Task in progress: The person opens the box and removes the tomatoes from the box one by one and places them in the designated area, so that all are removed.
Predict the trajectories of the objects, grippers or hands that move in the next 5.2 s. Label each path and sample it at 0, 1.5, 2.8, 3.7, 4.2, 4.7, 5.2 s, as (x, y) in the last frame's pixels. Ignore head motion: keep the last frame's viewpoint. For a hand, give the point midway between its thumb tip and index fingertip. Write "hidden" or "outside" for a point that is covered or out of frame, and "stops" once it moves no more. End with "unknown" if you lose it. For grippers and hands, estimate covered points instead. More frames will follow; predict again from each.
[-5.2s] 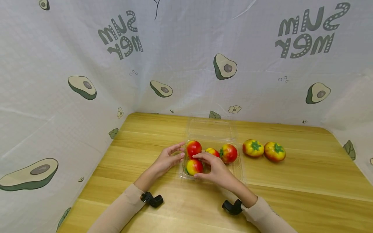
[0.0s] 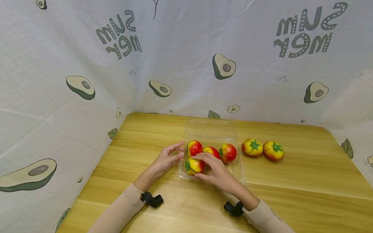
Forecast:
red and yellow tomato: (195, 166) (198, 164) (214, 166) (232, 161) (241, 159) (248, 159) (258, 159)
right hand: (200, 169) (206, 165) (225, 166) (245, 162) (255, 161) (262, 161) (272, 161)

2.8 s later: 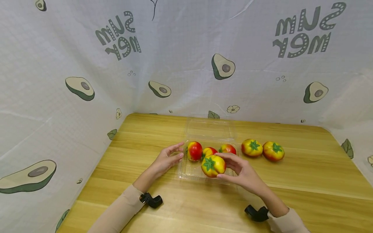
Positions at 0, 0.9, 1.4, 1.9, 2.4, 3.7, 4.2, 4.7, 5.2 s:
red and yellow tomato: (213, 166) (231, 161) (241, 159) (248, 159) (257, 159) (278, 157) (285, 156) (293, 151) (303, 149)
right hand: (225, 166) (244, 162) (254, 161) (261, 161) (271, 162) (293, 159) (301, 158) (308, 154) (318, 151)

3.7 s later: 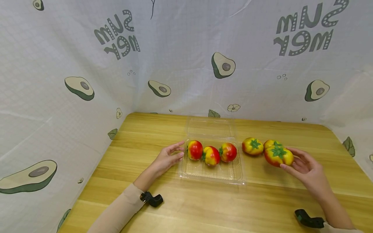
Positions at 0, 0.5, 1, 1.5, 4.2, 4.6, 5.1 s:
red and yellow tomato: (279, 156) (286, 155) (294, 150) (304, 148) hidden (297, 152) (296, 151)
right hand: (294, 158) (302, 157) (309, 153) (319, 150) unknown

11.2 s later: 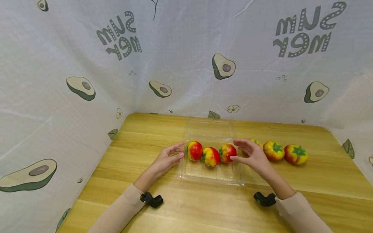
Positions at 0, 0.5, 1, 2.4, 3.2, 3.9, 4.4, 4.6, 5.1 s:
red and yellow tomato: (228, 153) (228, 153) (228, 153) (228, 152) (228, 151) (227, 148) (230, 148) (231, 148) (234, 148)

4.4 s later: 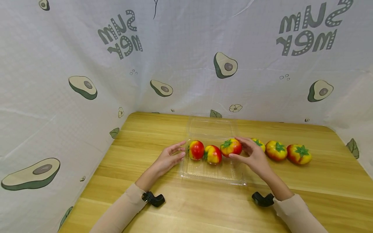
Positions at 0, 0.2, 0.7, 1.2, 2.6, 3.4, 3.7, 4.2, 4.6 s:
red and yellow tomato: (231, 148) (232, 147) (236, 148) (240, 149) (252, 154) (259, 160) (260, 161) stops
right hand: (239, 147) (241, 147) (246, 147) (251, 148) (265, 154) (272, 160) (272, 161) stops

